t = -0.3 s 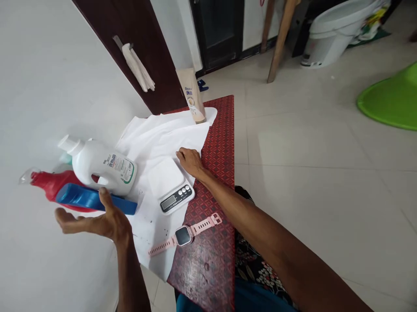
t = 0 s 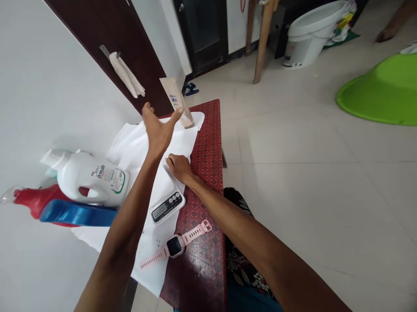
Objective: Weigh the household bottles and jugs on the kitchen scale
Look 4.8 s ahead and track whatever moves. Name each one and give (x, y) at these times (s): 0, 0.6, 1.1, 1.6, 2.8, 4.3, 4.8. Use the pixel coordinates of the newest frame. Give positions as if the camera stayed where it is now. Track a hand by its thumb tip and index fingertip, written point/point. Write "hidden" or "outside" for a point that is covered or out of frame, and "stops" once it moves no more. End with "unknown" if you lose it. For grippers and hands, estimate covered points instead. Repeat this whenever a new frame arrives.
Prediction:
blue plastic jug: (78, 214) (78, 214) (78, 214) (78, 214) (78, 214) (68, 224) (71, 204)
beige Rejoice conditioner tube: (178, 101) (161, 106) (131, 169) (130, 171) (119, 145) (109, 153) (109, 153)
left hand: (179, 110)/(151, 100) (174, 106)/(158, 103) (147, 177)/(129, 162) (117, 183)/(118, 167) (138, 199)/(140, 189) unknown
right hand: (166, 159)/(166, 164) (166, 158)/(166, 162) (167, 159)/(167, 165) (167, 159)/(168, 167) (123, 164)/(123, 155) (83, 228)/(88, 215) (72, 214)/(84, 189)

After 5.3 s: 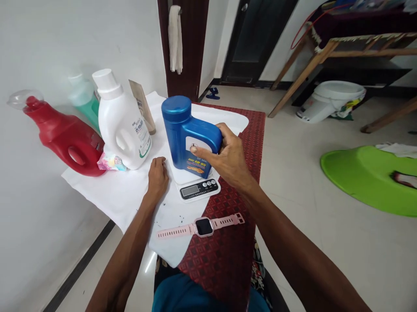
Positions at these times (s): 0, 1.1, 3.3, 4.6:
blue plastic jug: (192, 141) (209, 123) (252, 99) (252, 99)
white detergent jug: (124, 124) (124, 124) (136, 101) (194, 115)
right hand: (189, 148)/(206, 139) (214, 134)/(225, 123) (126, 99)/(142, 128) (273, 104)/(233, 126)

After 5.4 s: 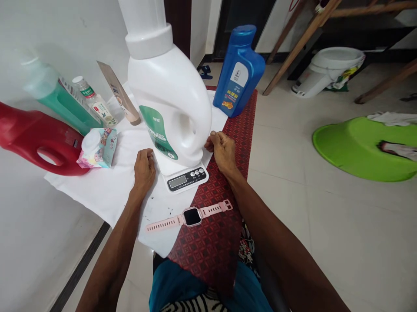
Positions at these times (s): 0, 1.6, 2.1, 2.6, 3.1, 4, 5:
beige Rejoice conditioner tube: (119, 94) (119, 94) (119, 94) (122, 96) (134, 101) (169, 117) (234, 80)
white detergent jug: (169, 100) hidden (212, 53) stops
left hand: (148, 160)/(153, 154) (149, 160)/(154, 153) (151, 156)/(149, 152) (136, 105)/(115, 95) unknown

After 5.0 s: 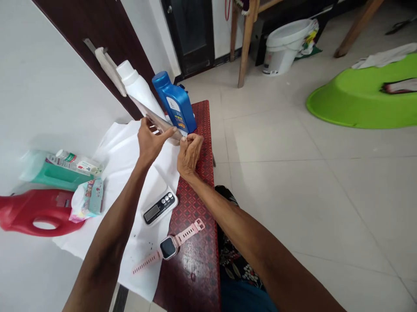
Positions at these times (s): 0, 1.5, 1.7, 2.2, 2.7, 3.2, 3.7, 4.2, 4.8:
colorful wet wipes pack: (88, 199) (90, 200) (89, 202) (114, 189) (137, 186) (134, 188) (137, 182) (140, 158) (143, 137)
left hand: (178, 127)/(158, 119) (97, 204)/(73, 205) (92, 206)/(75, 205) (110, 198)/(92, 186) (138, 197)/(121, 182) (133, 201)/(109, 180) (139, 187)/(122, 176) unknown
right hand: (184, 137)/(183, 139) (180, 153)/(180, 144) (180, 152)/(181, 144) (182, 150)/(183, 144) (181, 150)/(183, 144) (184, 145)/(185, 144) (181, 145)/(182, 144) (176, 145)/(177, 145) (174, 150)/(176, 148)

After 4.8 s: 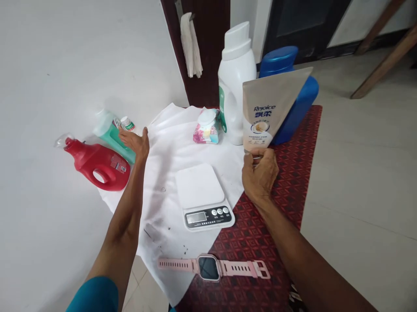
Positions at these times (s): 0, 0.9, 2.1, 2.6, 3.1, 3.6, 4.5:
clear bottle with white cap: (129, 126) (146, 141) (185, 162) (252, 145) (286, 131) stops
red detergent jug: (99, 166) (99, 166) (99, 166) (99, 166) (99, 166) (99, 166) (93, 172)
left hand: (145, 127)/(121, 125) (156, 146)/(146, 143) (200, 178)/(182, 162) (277, 163)/(249, 143) (313, 147)/(276, 126) (186, 163)/(167, 151) (92, 173)/(97, 188)
right hand: (246, 155)/(251, 154) (248, 155)/(251, 153) (279, 223)/(274, 242) (281, 225)/(278, 244) (281, 224)/(278, 243) (271, 227)/(265, 236) (262, 219)/(263, 235)

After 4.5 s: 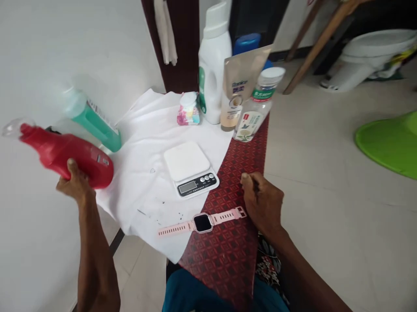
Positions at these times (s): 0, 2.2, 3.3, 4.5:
red detergent jug: (70, 159) (175, 124) (146, 103) (164, 91)
left hand: (70, 157)/(78, 176) (171, 140)/(161, 151) (134, 89)/(129, 115) (161, 96)/(155, 106)
right hand: (243, 173)/(244, 187) (254, 172)/(254, 187) (252, 171)/(251, 185) (245, 174)/(244, 186)

